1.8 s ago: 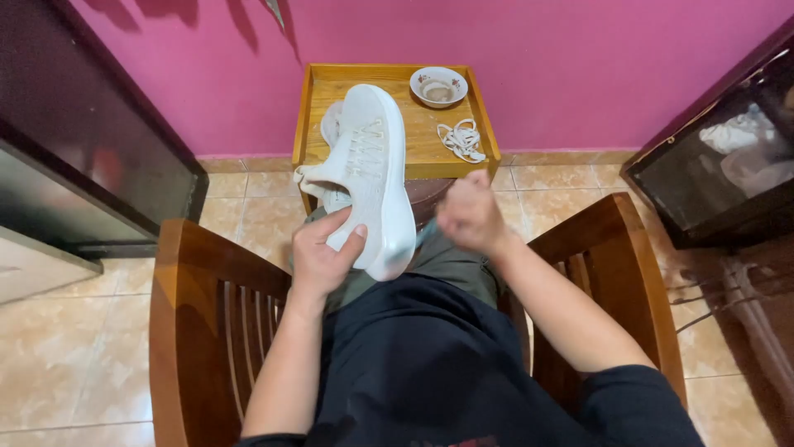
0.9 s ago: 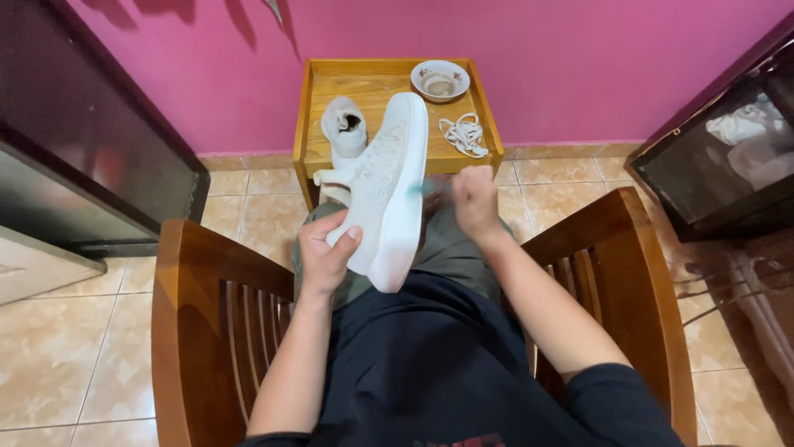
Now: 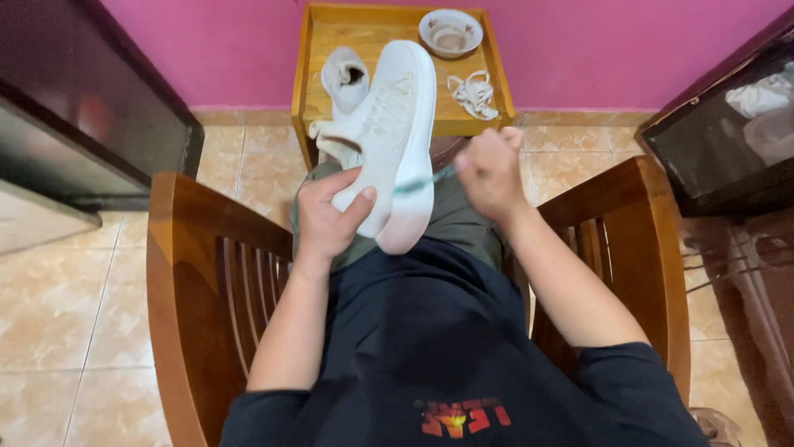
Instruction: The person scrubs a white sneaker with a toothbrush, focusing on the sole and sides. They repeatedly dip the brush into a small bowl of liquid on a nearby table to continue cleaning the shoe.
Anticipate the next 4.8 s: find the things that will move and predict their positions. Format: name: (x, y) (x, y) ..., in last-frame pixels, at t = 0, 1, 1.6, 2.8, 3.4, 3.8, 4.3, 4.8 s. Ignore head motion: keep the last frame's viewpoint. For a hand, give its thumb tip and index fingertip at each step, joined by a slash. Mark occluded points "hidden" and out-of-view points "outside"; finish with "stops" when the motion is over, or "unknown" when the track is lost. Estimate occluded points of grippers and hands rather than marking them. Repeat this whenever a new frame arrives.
white sneaker: (390, 149) (366, 146) (357, 143) (335, 134) (343, 140) (361, 138) (389, 148) (400, 152)
teal toothbrush: (428, 179) (437, 156) (433, 184) (429, 156) (426, 143) (424, 125) (471, 84) (470, 140)
left hand: (371, 185)/(368, 170) (369, 183)/(366, 162) (370, 179)/(361, 159) (332, 162)/(324, 147) (328, 163)/(316, 148) (334, 182)/(334, 161) (346, 207)/(352, 195) (362, 221)/(359, 203)
right hand: (459, 160)/(472, 175) (480, 119)/(497, 151) (471, 144)/(481, 169) (468, 131)/(490, 156) (460, 117)/(481, 146) (457, 101)/(467, 133) (520, 62)/(525, 90) (521, 87)/(519, 120)

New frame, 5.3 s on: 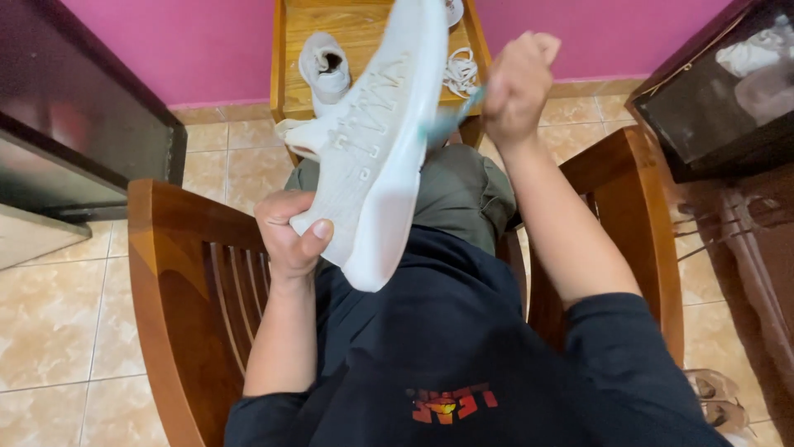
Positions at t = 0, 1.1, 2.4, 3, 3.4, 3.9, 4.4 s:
white sneaker: (378, 143) (408, 152) (390, 144) (384, 150) (383, 153) stops
teal toothbrush: (459, 114) (506, 103) (498, 37) (457, 55) (447, 106) (452, 59) (451, 100)
left hand: (324, 220)/(333, 209) (420, 209)/(403, 180) (354, 170)/(364, 146) (346, 163)/(354, 174) (349, 161)/(359, 157) (348, 165)/(357, 157) (345, 163)/(353, 167)
right hand: (509, 80)/(506, 99) (471, 161)/(445, 128) outside/(549, 25) (496, 11)/(516, 48) (470, 51)/(501, 69) (482, 18)/(495, 59) (485, 34)/(508, 65)

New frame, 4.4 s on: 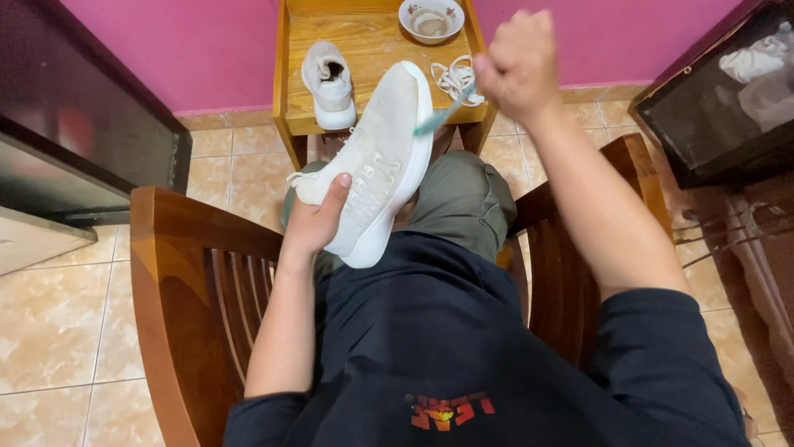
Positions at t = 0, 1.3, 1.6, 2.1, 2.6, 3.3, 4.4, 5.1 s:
white sneaker: (380, 165) (375, 153) (366, 150) (355, 143) (359, 148) (346, 147) (256, 131) (294, 117)
teal toothbrush: (450, 109) (457, 91) (454, 82) (432, 112) (422, 140) (405, 178) (389, 175) (439, 170)
left hand: (345, 173)/(354, 176) (346, 171)/(356, 163) (341, 167)/(343, 144) (333, 165)/(337, 148) (340, 148)/(332, 147) (324, 152)/(323, 150) (243, 155)/(250, 149) (334, 151)/(285, 137)
right hand: (483, 44)/(507, 74) (498, 56)/(508, 83) (499, 47)/(512, 82) (468, 76)/(489, 102) (447, 112)/(459, 134) (431, 143)/(436, 152) (408, 136)/(438, 146) (444, 176)/(430, 204)

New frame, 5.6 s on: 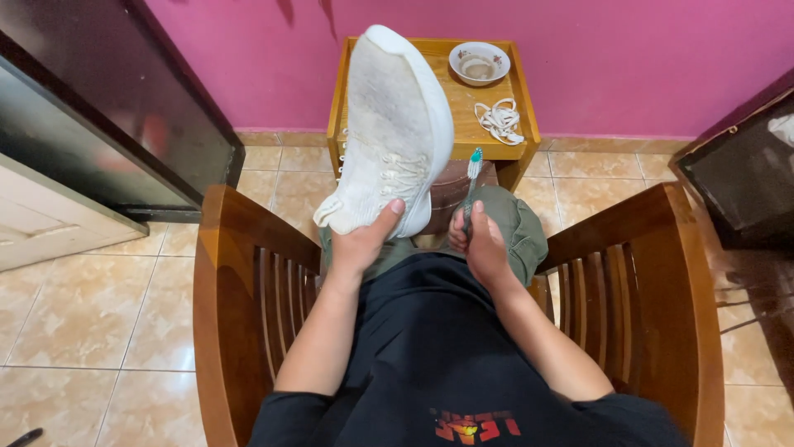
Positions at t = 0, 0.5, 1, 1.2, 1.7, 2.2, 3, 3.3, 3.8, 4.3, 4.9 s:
white sneaker: (391, 137) (410, 149) (403, 171) (415, 179) (457, 157) (448, 169) (409, 155) (412, 158) (424, 175) (424, 177) (429, 201)
teal toothbrush: (471, 189) (501, 183) (518, 184) (502, 192) (539, 206) (524, 189) (493, 184) (479, 193) (467, 163) (463, 186) (511, 150)
left hand: (410, 202)/(371, 168) (423, 213)/(393, 175) (389, 217)/(379, 169) (386, 237)/(390, 183) (424, 209)/(437, 194) (439, 212)/(439, 200) (347, 183)/(362, 186) (333, 188)/(354, 198) (354, 190)/(371, 204) (347, 199)/(366, 207) (372, 210)/(380, 215)
right hand: (480, 200)/(456, 226) (509, 197)/(478, 222) (497, 206)/(470, 213) (485, 225)/(453, 215) (498, 220)/(473, 203) (494, 215)/(465, 204) (497, 206)/(456, 200) (487, 213)/(461, 210) (484, 179)/(484, 193) (494, 167)/(494, 191) (526, 157)/(514, 178)

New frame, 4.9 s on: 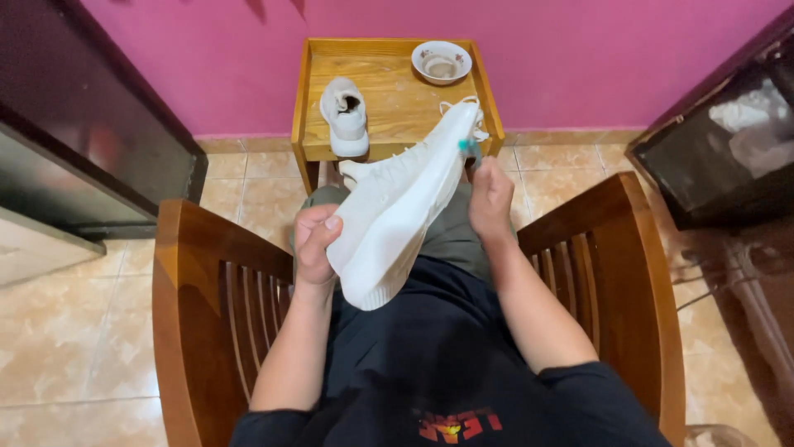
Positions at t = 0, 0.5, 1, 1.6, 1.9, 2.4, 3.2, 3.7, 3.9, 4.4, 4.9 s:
white sneaker: (397, 209) (410, 178) (452, 170) (349, 150) (347, 130) (345, 96) (369, 73) (361, 85) (370, 94) (362, 90) (357, 93)
teal toothbrush: (474, 153) (485, 172) (507, 166) (452, 174) (440, 133) (438, 120) (469, 95) (469, 113) (470, 107) (444, 80) (442, 71)
left hand: (340, 223)/(349, 227) (385, 240)/(384, 240) (425, 243)/(416, 234) (366, 188)/(347, 171) (353, 153)/(340, 141) (332, 111)/(334, 114) (359, 78)/(359, 75) (323, 56)/(329, 52) (338, 71)/(344, 72) (332, 86)/(344, 105) (333, 93)/(344, 102)
right hand: (489, 159)/(479, 179) (488, 187)/(459, 205) (490, 193)/(435, 182) (456, 188)/(443, 185) (444, 160)/(440, 150) (408, 160)/(416, 148) (414, 111)/(438, 112) (440, 151)/(445, 136) (444, 131)/(449, 130) (455, 101)/(452, 94) (453, 80)/(448, 79)

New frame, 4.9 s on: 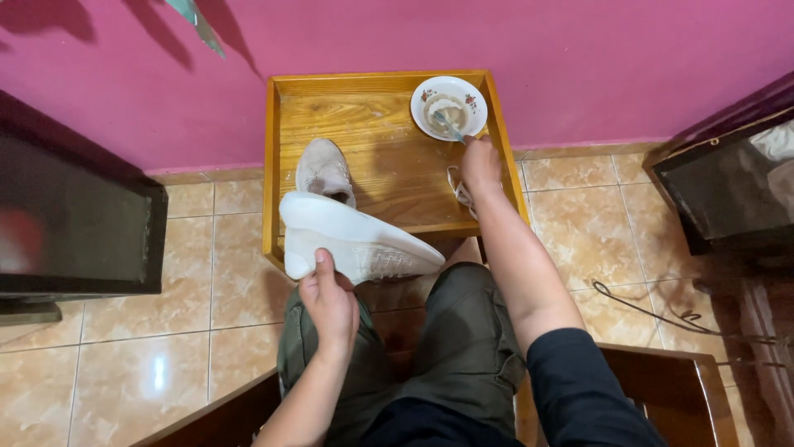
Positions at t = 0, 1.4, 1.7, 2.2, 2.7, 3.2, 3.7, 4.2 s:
white sneaker: (351, 240) (312, 297) (315, 301) (324, 306) (329, 309) (326, 317) (319, 327) (359, 377)
teal toothbrush: (455, 132) (514, 61) (467, 139) (498, 114) (507, 112) (504, 112) (437, 153) (466, 224)
left hand: (318, 247)/(333, 254) (262, 329)/(274, 308) (264, 334)/(284, 325) (271, 339)/(279, 317) (273, 342)/(285, 324) (263, 353)/(308, 374) (286, 343)/(289, 318) (362, 408)/(352, 395)
right hand: (471, 148)/(463, 141) (511, 100)/(511, 80) (482, 160)/(481, 149) (493, 160)/(500, 142) (494, 156)/(501, 139) (494, 149)/(494, 134) (442, 183)/(436, 191) (500, 263)/(487, 244)

